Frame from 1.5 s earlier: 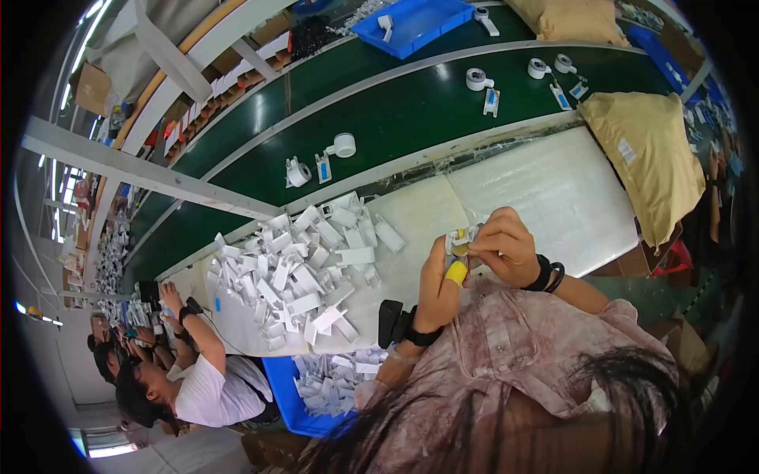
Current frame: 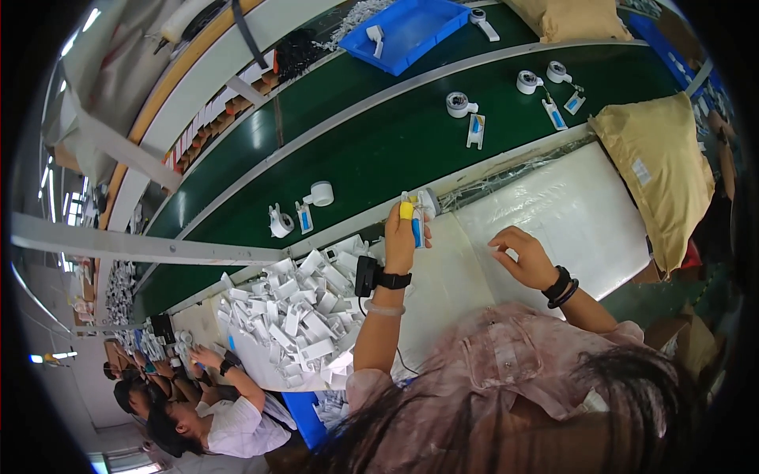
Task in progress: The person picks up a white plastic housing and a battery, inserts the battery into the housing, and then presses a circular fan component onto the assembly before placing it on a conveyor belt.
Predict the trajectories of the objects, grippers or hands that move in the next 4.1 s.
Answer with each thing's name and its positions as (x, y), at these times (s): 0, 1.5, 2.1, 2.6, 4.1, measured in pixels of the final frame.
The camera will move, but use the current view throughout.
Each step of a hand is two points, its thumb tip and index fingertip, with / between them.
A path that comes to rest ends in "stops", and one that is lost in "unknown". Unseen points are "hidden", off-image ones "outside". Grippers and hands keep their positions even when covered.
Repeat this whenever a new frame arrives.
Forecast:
white fan head wired to battery housing: (419, 216) (470, 283) stops
white fan head wired to battery housing: (468, 117) (448, 149) (441, 272) (459, 307) (473, 311)
left hand: (405, 209)/(417, 203) (440, 265)/(431, 249) (444, 258)/(445, 241) (461, 299)/(464, 281) (470, 312)/(471, 279)
right hand: (498, 255)/(494, 246) (457, 148)/(461, 146) (473, 268)/(472, 276) (491, 299)/(492, 291) (487, 303)/(487, 302)

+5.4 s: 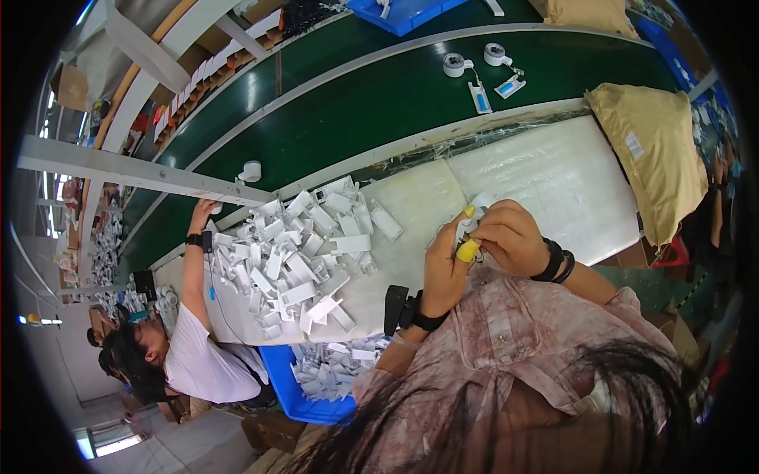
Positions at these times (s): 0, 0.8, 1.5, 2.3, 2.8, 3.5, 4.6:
white fan head wired to battery housing: (471, 222) (469, 223) (407, 149) (297, 128) stops
white fan head wired to battery housing: (468, 81) (468, 81) (468, 81) (423, 88) (425, 164) (445, 210) (457, 221)
left hand: (467, 239)/(464, 210) (471, 244)/(467, 219) (396, 154)/(393, 137) (399, 150)/(382, 129) (433, 183)/(434, 169) (447, 217)/(448, 194) (453, 237)/(456, 203)
right hand: (479, 240)/(478, 233) (479, 244)/(478, 236) (477, 142)/(477, 133) (439, 96)/(434, 94) (454, 167)/(452, 154) (473, 210)/(473, 203) (472, 227)/(473, 220)

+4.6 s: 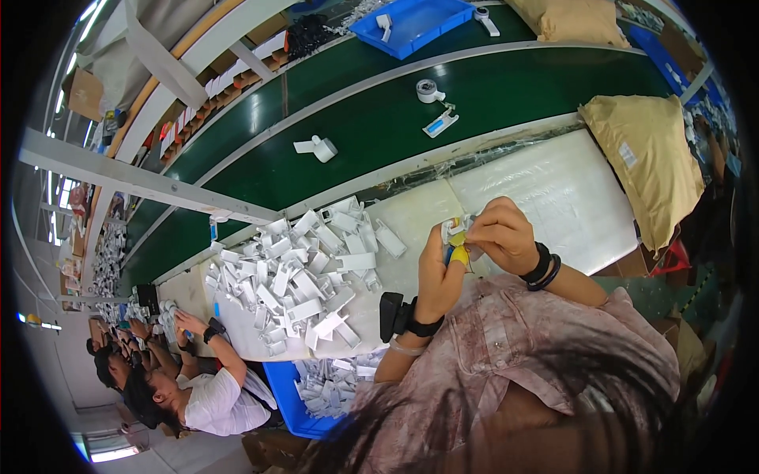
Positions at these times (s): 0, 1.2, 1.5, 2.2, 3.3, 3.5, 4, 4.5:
white fan head wired to battery housing: (457, 235) (452, 231) (424, 204) (331, 148) stops
white fan head wired to battery housing: (436, 108) (436, 108) (436, 108) (392, 96) (466, 241) (477, 267) (470, 274) (458, 263)
left hand: (454, 252)/(456, 220) (448, 235)/(450, 218) (412, 202)/(408, 183) (332, 166)/(318, 157) (466, 268)/(454, 216) (459, 282)/(454, 231) (439, 246)/(443, 223) (451, 251)/(448, 229)
right hand: (472, 241)/(472, 235) (466, 233)/(465, 229) (463, 193)/(462, 185) (423, 123)/(417, 122) (467, 231)/(462, 244) (470, 244)/(466, 255) (476, 265)/(476, 265) (477, 244)/(477, 235)

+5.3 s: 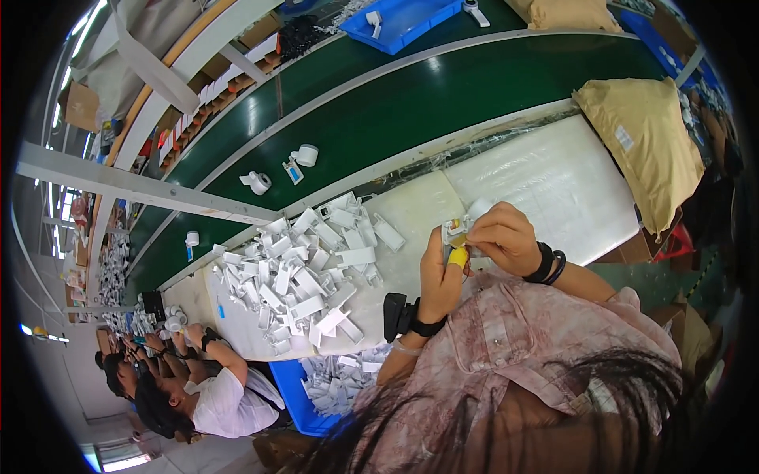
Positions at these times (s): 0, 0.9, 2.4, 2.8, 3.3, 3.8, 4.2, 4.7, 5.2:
white fan head wired to battery housing: (461, 230) (463, 231) (461, 243) (463, 236) (457, 236) (458, 241) (460, 246) (452, 246) (424, 240)
left hand: (457, 254)/(458, 225) (460, 248)/(460, 225) (429, 245)/(445, 232) (459, 257)/(453, 232) (472, 258)/(459, 238) (471, 259)/(464, 244) (451, 249)/(464, 238) (439, 221)/(450, 211) (416, 227)/(416, 214)
right hand: (474, 242)/(474, 236) (473, 241)/(474, 236) (493, 249)/(462, 188) (476, 201)/(461, 178) (448, 226)/(446, 190) (442, 237)/(452, 210) (434, 230)/(464, 205) (429, 207)/(439, 207) (467, 230)/(445, 239)

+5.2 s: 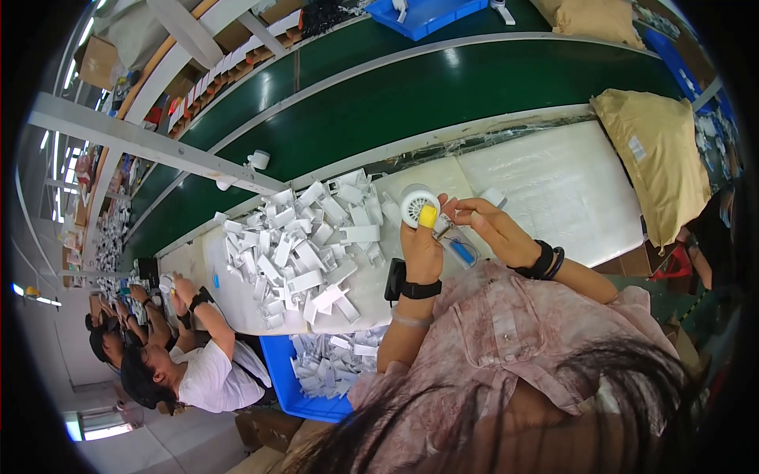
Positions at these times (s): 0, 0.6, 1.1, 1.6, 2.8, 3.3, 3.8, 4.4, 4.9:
white fan head wired to battery housing: (434, 220) (409, 234) (361, 280) (365, 286) (383, 239) (388, 233) (394, 231) (392, 232) (389, 226)
white plastic housing cover: (391, 211) (391, 211) (391, 211) (390, 205) (405, 242) (413, 243) (420, 243) (418, 245) (419, 236)
left hand: (427, 207)/(427, 195) (385, 221)/(392, 210) (330, 277)/(336, 263) (334, 285)/(340, 271) (367, 233)/(362, 224) (393, 231)/(370, 222) (403, 235)/(371, 223) (393, 233)/(370, 216) (390, 219)/(380, 198)
right hand: (479, 215)/(455, 222) (450, 226)/(444, 201) (418, 223)/(412, 217) (402, 218)/(406, 198) (414, 261)/(410, 232) (415, 261)/(410, 227) (420, 262)/(414, 225) (423, 257)/(419, 255) (431, 264)/(438, 255)

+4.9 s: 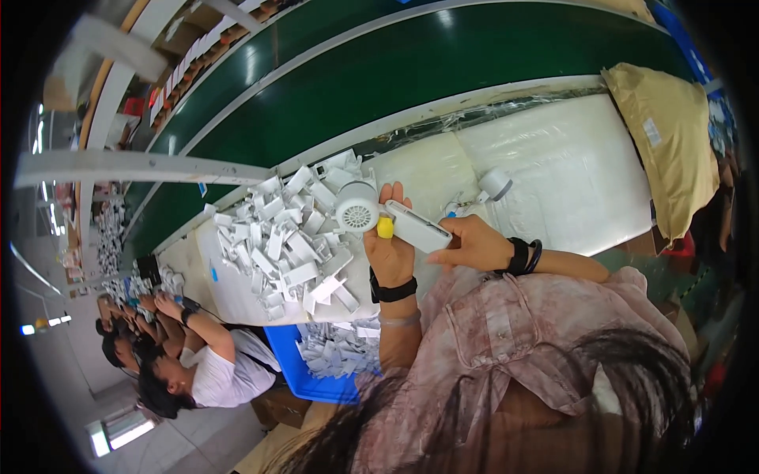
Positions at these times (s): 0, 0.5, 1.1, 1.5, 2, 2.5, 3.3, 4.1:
white fan head wired to battery housing: (482, 194) (482, 194) (482, 194) (475, 202) (468, 209) (467, 223) (477, 236) (477, 242)
white fan head wired to battery housing: (384, 218) (401, 185) (387, 97) (374, 91) stops
white plastic housing cover: (417, 229) (426, 198) (399, 121) (369, 106) stops
left hand: (385, 214)/(372, 189) (400, 178)/(399, 165) (392, 93)/(380, 84) (418, 125)/(412, 107) (460, 227)/(453, 203) (462, 222)/(465, 203) (469, 251)/(477, 222) (477, 250)/(482, 236)
right hand: (431, 262)/(439, 248) (437, 214)/(454, 203) (483, 173)/(478, 159) (473, 216)/(471, 211) (480, 210)/(481, 208) (490, 223)/(489, 216) (492, 244)/(489, 244) (490, 248)/(490, 244)

